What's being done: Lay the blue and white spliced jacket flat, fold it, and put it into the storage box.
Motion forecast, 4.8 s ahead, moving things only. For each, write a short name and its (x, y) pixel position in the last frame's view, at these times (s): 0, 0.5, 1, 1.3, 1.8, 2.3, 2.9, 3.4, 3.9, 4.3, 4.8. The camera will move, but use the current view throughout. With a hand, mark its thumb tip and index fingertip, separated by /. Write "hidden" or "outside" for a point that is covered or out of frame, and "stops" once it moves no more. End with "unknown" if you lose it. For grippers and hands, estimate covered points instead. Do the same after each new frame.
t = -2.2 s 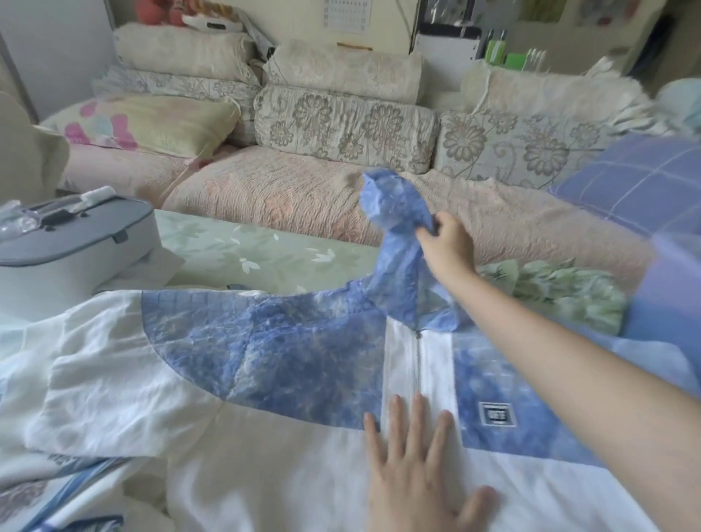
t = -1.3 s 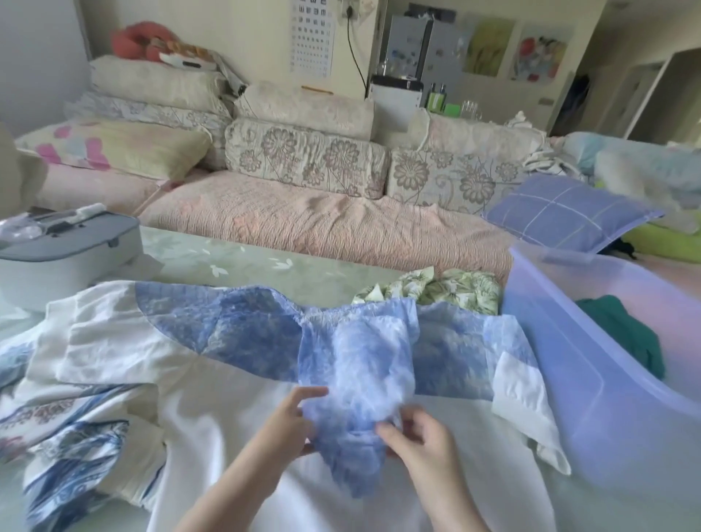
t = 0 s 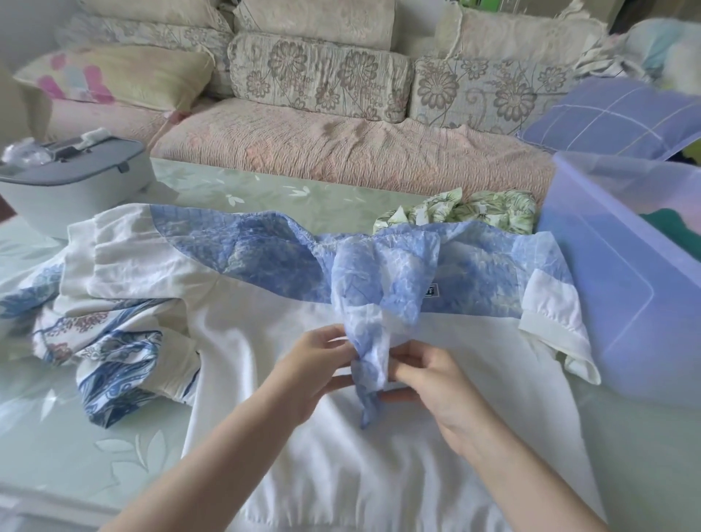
left hand: (361, 349)/(375, 340) (303, 323)/(312, 317) (327, 342)/(334, 313) (307, 322)/(320, 320) (329, 343)/(328, 318) (310, 239)/(314, 234) (316, 222)/(312, 205) (316, 250)/(297, 235) (368, 325)/(362, 287) (349, 337)/(354, 292) (429, 320)/(429, 289)
right hand: (372, 360)/(370, 355) (429, 339)/(429, 334) (409, 342)/(408, 335) (435, 321)/(464, 303) (385, 363)/(401, 322) (436, 237)/(452, 240) (424, 247)/(429, 216) (385, 322)/(395, 289) (366, 322)/(367, 283) (374, 358)/(371, 306) (538, 316)/(520, 290)

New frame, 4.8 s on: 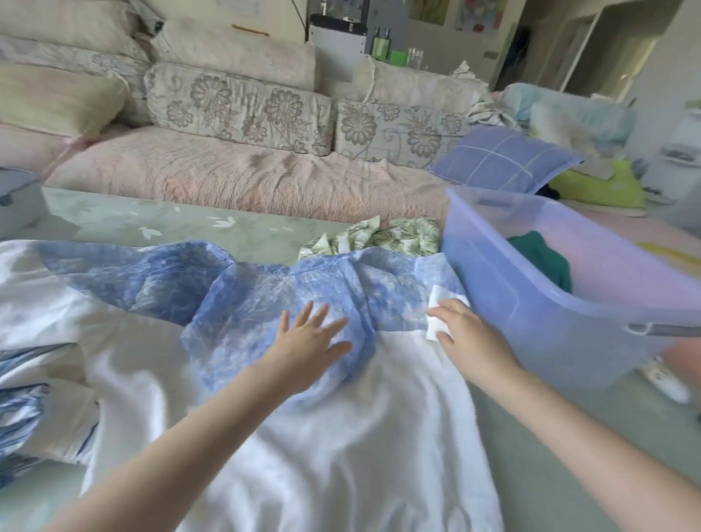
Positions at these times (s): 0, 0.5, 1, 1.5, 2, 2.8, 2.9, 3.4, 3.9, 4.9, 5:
blue and white hooded jacket: (285, 373) (288, 372) (285, 373) (281, 376) (279, 378) (278, 374) (275, 374) (286, 373) (283, 376) (252, 357) (250, 358)
left hand: (349, 340)/(349, 311) (420, 293)/(418, 306) (340, 258)/(333, 264) (345, 290)/(339, 271) (345, 289)/(342, 270) (346, 285)/(361, 270) (356, 293)/(368, 277) (387, 301)/(389, 278) (349, 308)/(355, 277) outside outside
right hand: (441, 327)/(426, 305) (464, 291)/(472, 314) (404, 302)/(403, 273) (415, 326)/(422, 296) (469, 372)/(422, 344) (382, 288)/(395, 257) (394, 290)/(412, 264) (385, 311)/(394, 280) (383, 312)/(392, 287) outside/(16, 293) (3, 316)/(26, 296)

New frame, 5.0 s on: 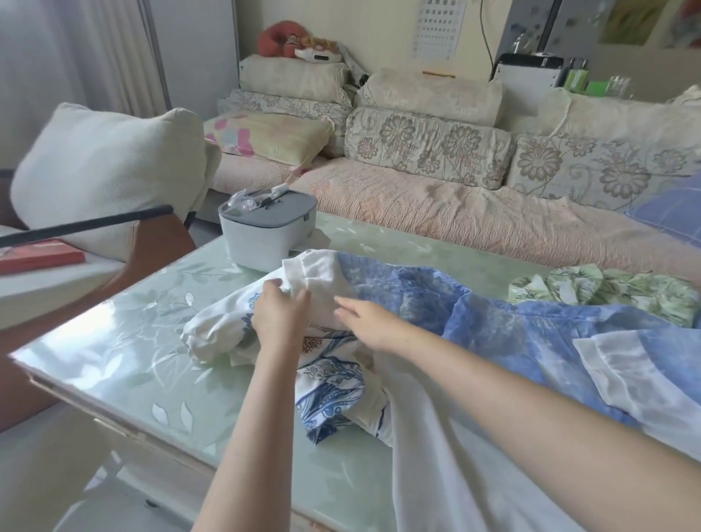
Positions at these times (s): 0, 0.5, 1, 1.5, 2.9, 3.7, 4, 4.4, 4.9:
blue and white hooded jacket: (504, 389) (528, 412) (551, 427) (544, 429) (558, 432) (575, 443) (619, 448) (611, 444) (614, 453)
left hand: (307, 289)/(290, 286) (421, 296)/(419, 286) (428, 359)/(438, 327) (439, 340)/(434, 300) (390, 382)/(381, 380) (456, 386)/(458, 345) (590, 452)/(587, 396) (555, 428)/(548, 381) (551, 401)/(512, 375)
right hand: (334, 305)/(334, 291) (363, 253)/(382, 253) (461, 298)/(485, 303) (446, 293)/(449, 263) (422, 348)/(418, 339) (443, 297)/(443, 291) (529, 316)/(529, 305) (534, 329)/(568, 292) (514, 336)/(522, 308)

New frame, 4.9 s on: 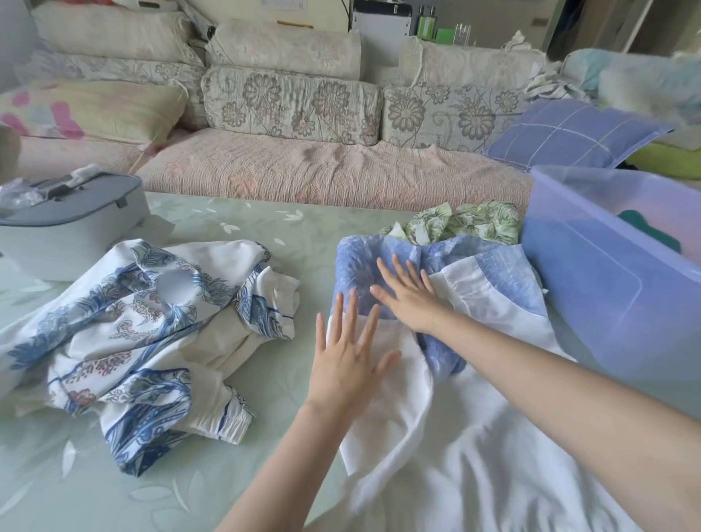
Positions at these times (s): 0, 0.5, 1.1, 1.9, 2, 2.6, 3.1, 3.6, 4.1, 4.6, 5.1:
blue and white hooded jacket: (455, 373) (455, 373) (473, 398) (484, 418) (489, 423) (499, 434) (489, 427) stops
left hand: (396, 344)/(373, 327) (370, 353)/(355, 321) outside outside outside outside outside outside outside outside/(383, 460) (385, 481)/(366, 447)
right hand: (372, 288)/(378, 259) (388, 303)/(392, 277) (384, 467)/(405, 397) outside/(444, 459) outside/(453, 449) outside/(437, 453) outside/(440, 465) outside outside/(420, 525) outside/(405, 472) outside/(418, 449)

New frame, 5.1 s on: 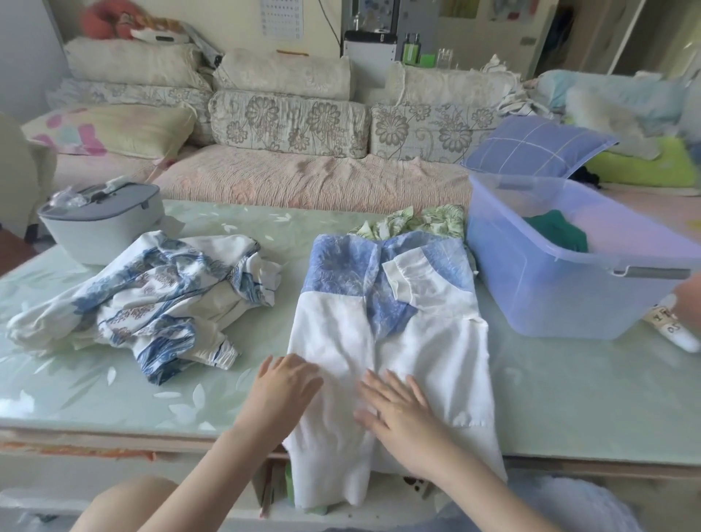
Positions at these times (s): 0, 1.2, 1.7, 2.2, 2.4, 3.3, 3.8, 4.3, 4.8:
blue and white hooded jacket: (389, 346) (392, 324) (372, 314) (357, 309) (357, 310) (354, 316) stops
left hand: (323, 381)/(320, 373) (394, 274)/(396, 271) (398, 241)/(397, 242) (361, 237)/(357, 248) (358, 244)/(355, 255) (378, 287)/(383, 268) (393, 275)/(397, 257) (395, 269)/(389, 245) (366, 349)/(389, 314)
right hand: (362, 413)/(354, 370) (455, 283)/(459, 292) (389, 291)/(386, 282) (358, 318)/(355, 292) (343, 328)/(344, 313) (396, 300)/(391, 292) (389, 343)/(403, 348) (392, 347)/(408, 352) (398, 337)/(416, 360)

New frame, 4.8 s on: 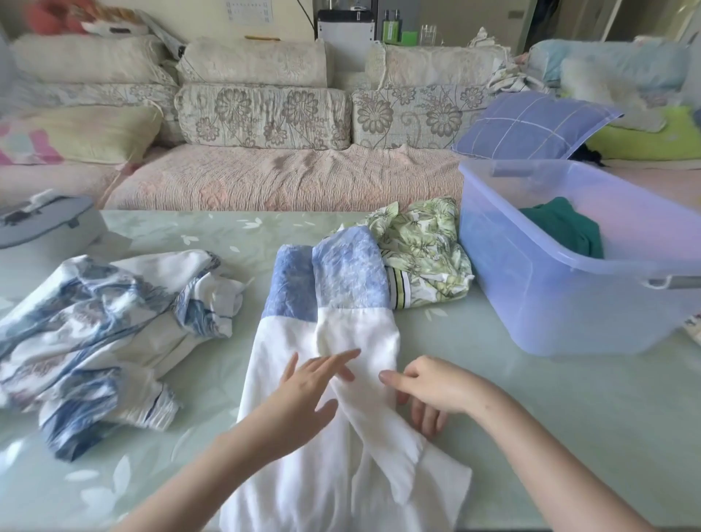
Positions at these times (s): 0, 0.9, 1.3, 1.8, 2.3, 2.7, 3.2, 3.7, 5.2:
blue and white hooded jacket: (326, 356) (312, 402) (314, 399) (309, 412) (315, 406) (311, 414) (310, 416) (315, 414) (317, 398)
left hand: (338, 394)/(364, 350) (314, 499)/(290, 452) (294, 506)/(305, 433) (340, 523)/(363, 468) outside/(389, 473) outside/(387, 473) (364, 529)/(384, 471) (237, 468)/(250, 444) (266, 465)/(259, 427)
right hand: (378, 374)/(401, 403) outside (389, 504)/(358, 463) outside outside outside outside outside (386, 476)/(355, 455)

